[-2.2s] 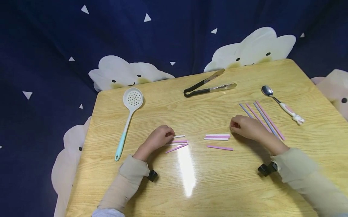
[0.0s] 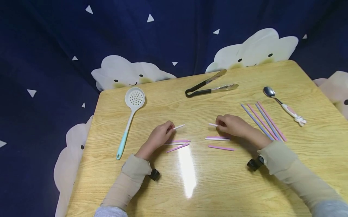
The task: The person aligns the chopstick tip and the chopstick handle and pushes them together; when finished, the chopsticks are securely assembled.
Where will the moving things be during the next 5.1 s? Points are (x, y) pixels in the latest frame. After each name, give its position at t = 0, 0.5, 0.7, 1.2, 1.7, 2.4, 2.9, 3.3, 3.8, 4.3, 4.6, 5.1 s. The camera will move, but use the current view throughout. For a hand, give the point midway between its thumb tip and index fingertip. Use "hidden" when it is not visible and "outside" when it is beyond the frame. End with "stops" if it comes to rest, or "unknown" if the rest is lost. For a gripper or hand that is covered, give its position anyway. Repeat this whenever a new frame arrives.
white chopstick tip: (177, 127) (178, 116) (180, 115) (189, 117) (191, 118) (194, 119) (195, 120) (195, 120) (195, 118) (194, 115) (217, 103) (239, 107)
white chopstick handle: (216, 125) (217, 115) (217, 113) (217, 113) (216, 114) (212, 116) (213, 118) (212, 117) (212, 116) (217, 113) (236, 113) (249, 120)
left hand: (175, 129) (177, 118) (180, 117) (186, 119) (189, 119) (192, 120) (193, 122) (193, 121) (193, 119) (191, 111) (184, 113) (180, 124)
right hand: (219, 126) (219, 115) (219, 113) (218, 115) (216, 116) (216, 117) (216, 118) (215, 119) (215, 117) (225, 114) (240, 116) (254, 124)

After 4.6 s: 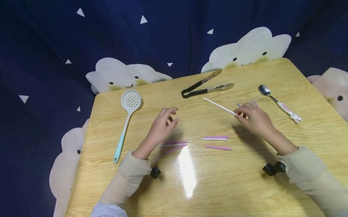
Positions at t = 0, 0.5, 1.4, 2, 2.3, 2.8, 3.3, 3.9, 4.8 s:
white chopstick tip: (213, 102) (234, 106) (236, 109) stops
white chopstick handle: (232, 112) (245, 119) (249, 124) (251, 127) (251, 127) (251, 127) hidden hidden hidden
pink chopstick tip: (176, 142) (176, 142) (176, 142) (178, 142) (178, 143) (178, 142) (176, 130) (180, 120) (189, 117)
pink chopstick handle: (216, 137) (216, 137) (216, 137) (216, 137) (211, 137) (212, 138) (215, 123) (215, 114) (212, 114)
left hand: (180, 114) (177, 125) (175, 141) (173, 144) (173, 144) (174, 143) (172, 131) (174, 120) (185, 119)
right hand: (236, 115) (250, 123) (240, 123) (215, 137) (216, 139) (217, 138) (217, 123) (216, 114) (213, 114)

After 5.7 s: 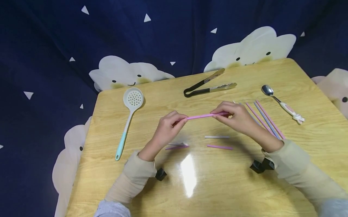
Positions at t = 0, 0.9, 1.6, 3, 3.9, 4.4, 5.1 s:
pink chopstick tip: (192, 118) (191, 117) (196, 109) (234, 108) stops
pink chopstick handle: (212, 115) (210, 115) (221, 113) hidden (252, 133) stops
white chopstick tip: (177, 145) (177, 145) (177, 145) (177, 145) (179, 144) (177, 140) (174, 120)
white chopstick handle: (216, 137) (216, 137) (216, 137) (216, 137) (214, 137) (215, 138) (217, 116)
left hand: (189, 119) (189, 118) (186, 112) (174, 132) (175, 144) (176, 141) (172, 120)
right hand: (214, 116) (212, 116) (226, 115) (242, 122) (219, 138) (220, 137) (221, 117)

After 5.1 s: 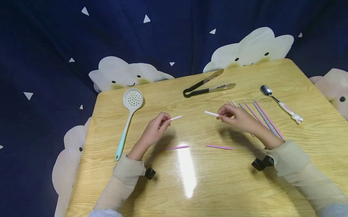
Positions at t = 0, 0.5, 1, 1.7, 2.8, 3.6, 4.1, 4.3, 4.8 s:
white chopstick tip: (174, 119) (178, 113) (186, 113) (189, 113) (194, 114) (194, 115) (205, 103) (216, 99) (225, 102)
white chopstick handle: (216, 115) (217, 109) (214, 109) (212, 110) (214, 113) (214, 115) (225, 113) (230, 114) (235, 117)
left hand: (172, 120) (176, 115) (182, 114) (186, 114) (191, 116) (191, 115) (180, 112) (179, 117) (178, 134)
right hand: (220, 116) (219, 109) (215, 111) (214, 112) (216, 115) (217, 115) (230, 116) (235, 117) (239, 120)

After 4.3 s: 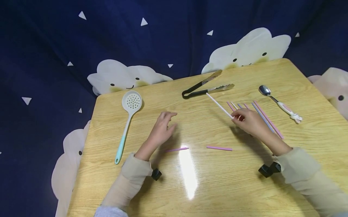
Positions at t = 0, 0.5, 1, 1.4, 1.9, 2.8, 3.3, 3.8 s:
white chopstick tip: (214, 100) (223, 103) stops
white chopstick handle: (229, 115) (234, 117) (234, 119) (235, 119) (238, 122) (238, 122) (238, 122) hidden
pink chopstick tip: (177, 149) (177, 149) (177, 149) (180, 149) (179, 149) (179, 140) (177, 126) (184, 120)
pink chopstick handle: (219, 148) (219, 148) (219, 148) (219, 148) (219, 148) (218, 136) (221, 118) (220, 114)
left hand: (178, 119) (177, 136) (177, 145) (175, 148) (176, 150) (177, 140) (175, 126) (181, 120)
right hand: (234, 118) (238, 120) (239, 123) (239, 121) (220, 140) (221, 136) (224, 117) (221, 114)

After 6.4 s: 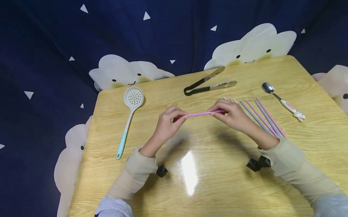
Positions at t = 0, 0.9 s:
pink chopstick tip: (192, 115) (205, 102)
pink chopstick handle: (212, 112) (220, 113)
left hand: (189, 116) (181, 105)
right hand: (211, 113) (225, 117)

